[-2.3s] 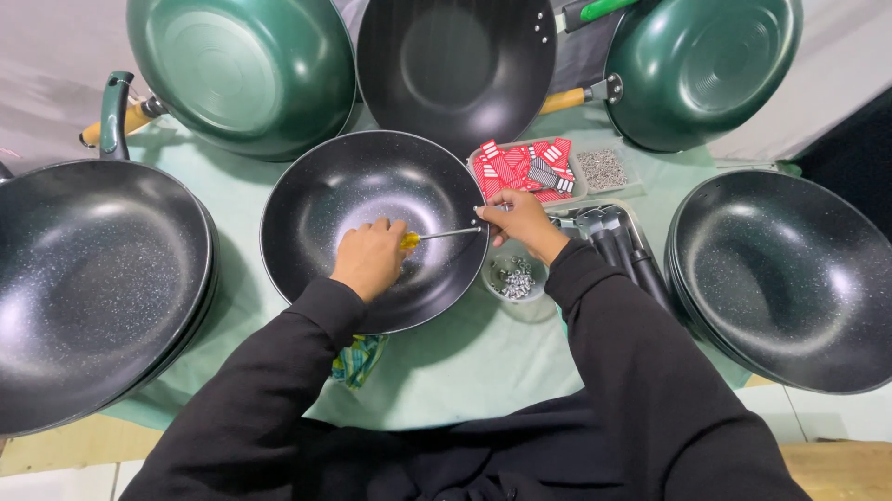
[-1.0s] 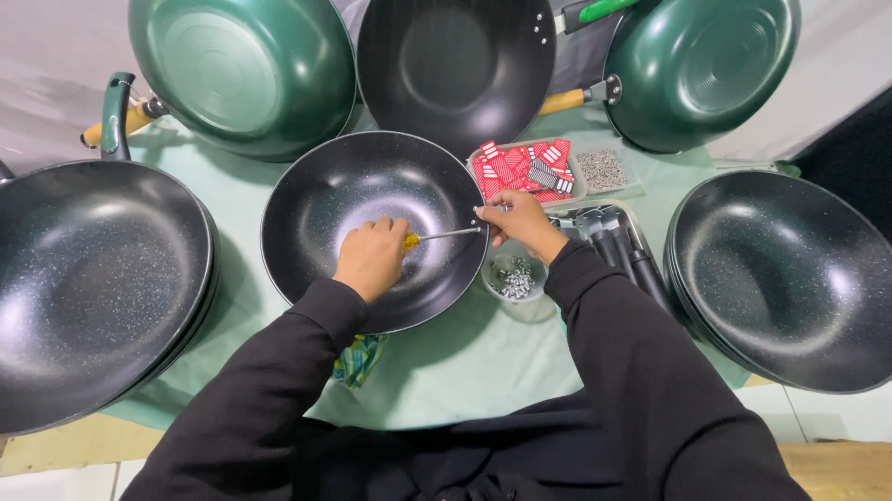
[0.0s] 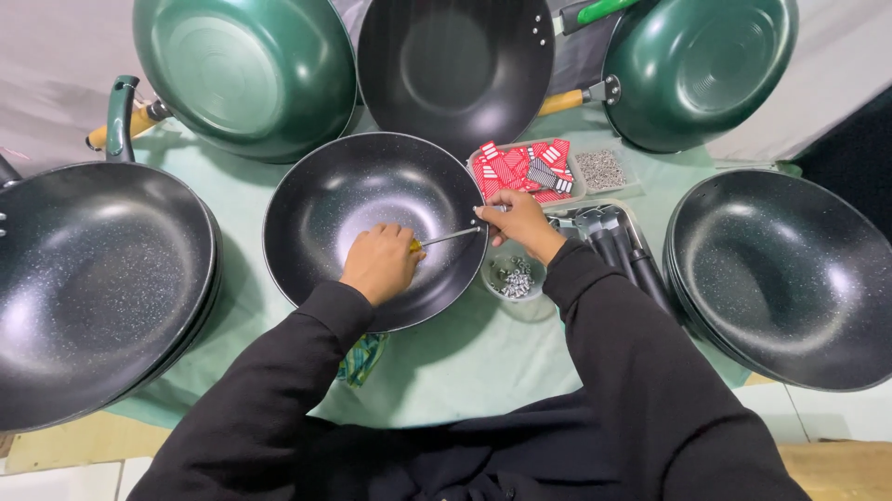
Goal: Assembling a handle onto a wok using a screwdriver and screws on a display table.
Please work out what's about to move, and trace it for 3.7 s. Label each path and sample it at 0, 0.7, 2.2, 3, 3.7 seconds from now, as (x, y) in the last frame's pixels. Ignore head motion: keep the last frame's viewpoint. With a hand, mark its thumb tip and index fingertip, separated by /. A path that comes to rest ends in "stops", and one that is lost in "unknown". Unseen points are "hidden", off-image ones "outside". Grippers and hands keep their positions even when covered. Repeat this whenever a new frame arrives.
yellow-handled screwdriver: (418, 245) (457, 249) (544, 361) (553, 336) (553, 336)
left hand: (419, 257)/(405, 245) (468, 263)/(448, 253) (563, 362)/(540, 373) (556, 344)/(531, 328) (476, 308)/(467, 304)
right hand: (479, 213)/(484, 208) (517, 199)/(515, 187) (539, 320)/(561, 337) (594, 259)/(590, 247) (584, 256)/(593, 251)

